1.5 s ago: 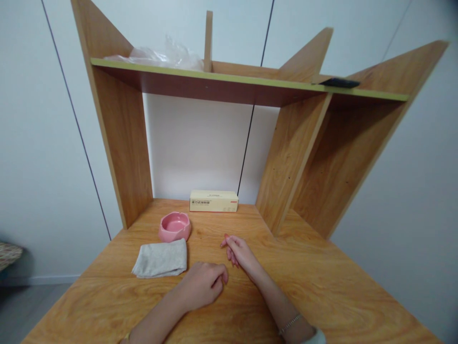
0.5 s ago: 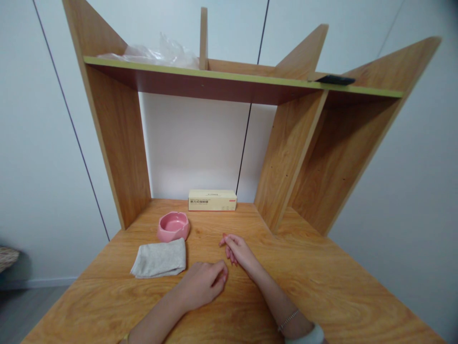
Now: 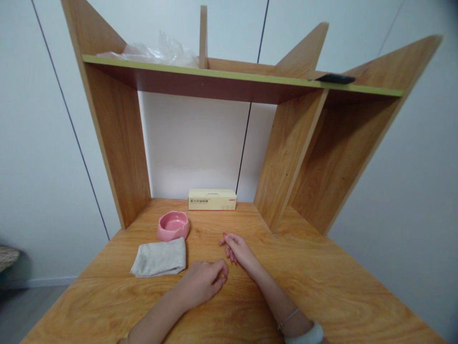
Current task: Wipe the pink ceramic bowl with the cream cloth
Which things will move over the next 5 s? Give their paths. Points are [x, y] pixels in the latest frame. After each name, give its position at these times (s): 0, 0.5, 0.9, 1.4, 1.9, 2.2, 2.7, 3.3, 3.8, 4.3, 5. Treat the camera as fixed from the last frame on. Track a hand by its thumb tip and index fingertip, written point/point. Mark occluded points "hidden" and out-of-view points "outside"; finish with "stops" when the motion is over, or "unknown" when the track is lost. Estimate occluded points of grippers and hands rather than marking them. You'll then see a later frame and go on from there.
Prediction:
left hand: [221, 279]/[224, 281] [224, 276]/[226, 280] [223, 277]/[225, 283] [222, 279]/[226, 281] [223, 277]/[226, 277] [225, 276]/[226, 281] [224, 276]/[225, 283] [224, 276]/[225, 284] [224, 278]/[226, 284] [224, 276]/[226, 283] [211, 273]/[208, 287]
right hand: [224, 233]/[220, 244] [224, 233]/[220, 244] [224, 233]/[220, 244] [224, 233]/[220, 245] [224, 233]/[220, 245] [223, 233]/[220, 244] [223, 233]/[220, 245] [223, 234]/[220, 245] [223, 234]/[220, 244] [223, 234]/[220, 245] [178, 253]/[185, 259]

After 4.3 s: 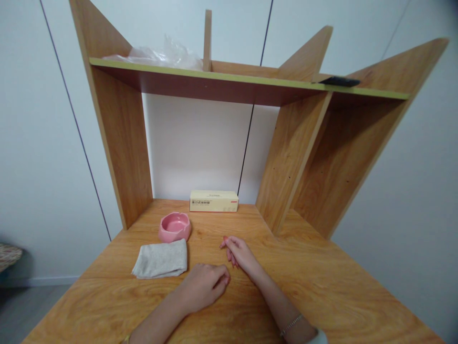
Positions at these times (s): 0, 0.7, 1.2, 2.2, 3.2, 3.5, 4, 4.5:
pink ceramic bowl: [175, 227] [175, 227] [175, 227] [183, 232] [204, 238] [201, 235] [211, 238] [212, 237]
cream cloth: [162, 259] [160, 260] [244, 237] [221, 238] [225, 229] [218, 236] [224, 241] [228, 234]
left hand: [225, 280]/[227, 286] [213, 276]/[209, 291] [191, 233]/[193, 238] [173, 230]/[173, 231] [201, 239]/[194, 220] [206, 240]/[187, 219] [214, 250]/[202, 225] [217, 249]/[204, 226]
right hand: [225, 236]/[221, 247] [179, 255]/[186, 261] [256, 237]/[259, 238] [225, 245]/[220, 234] [230, 240]/[223, 228] [216, 251]/[211, 240] [220, 244]/[231, 225] [224, 235]/[233, 219]

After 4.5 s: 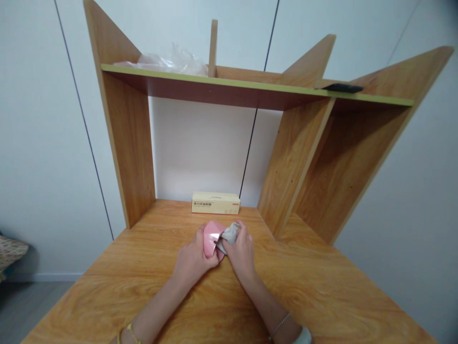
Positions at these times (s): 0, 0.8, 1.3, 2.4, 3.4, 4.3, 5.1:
cream cloth: [229, 236] [231, 234] [229, 243] [230, 241] hidden [226, 248] [227, 245]
left hand: [218, 250]/[205, 228] [220, 254]/[212, 229] [218, 251]/[204, 227] [218, 255]/[207, 235] [213, 256]/[205, 245] [214, 248]/[204, 229] [214, 255]/[203, 229]

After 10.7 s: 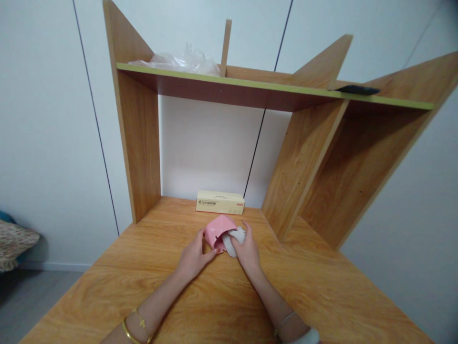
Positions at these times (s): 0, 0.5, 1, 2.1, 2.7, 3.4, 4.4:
pink ceramic bowl: [220, 232] [219, 237] [221, 232] [219, 238] [218, 234] [218, 240] [210, 235]
left hand: [218, 250]/[210, 231] [215, 251]/[211, 231] [220, 251]/[210, 225] [217, 248]/[213, 225] [215, 249]/[211, 232] [217, 246]/[212, 223] [202, 230]/[202, 234]

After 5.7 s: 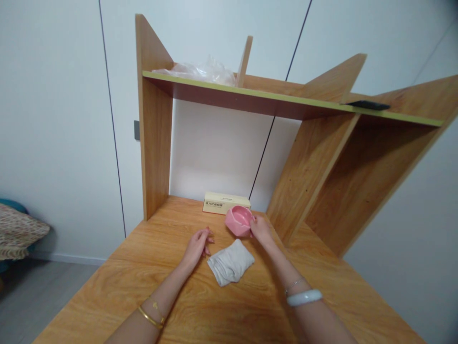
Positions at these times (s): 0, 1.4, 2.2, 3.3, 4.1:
pink ceramic bowl: [240, 222] [263, 234] stops
cream cloth: [230, 263] [235, 264] [272, 263] stops
left hand: [209, 228]/[212, 235] [222, 268]/[227, 265] [223, 269]/[233, 270] [211, 243]/[216, 238] [214, 245]/[219, 237]
right hand: [249, 220]/[246, 222] [242, 259]/[249, 265] [282, 250]/[287, 244] [230, 252]/[225, 237] [233, 255]/[228, 235]

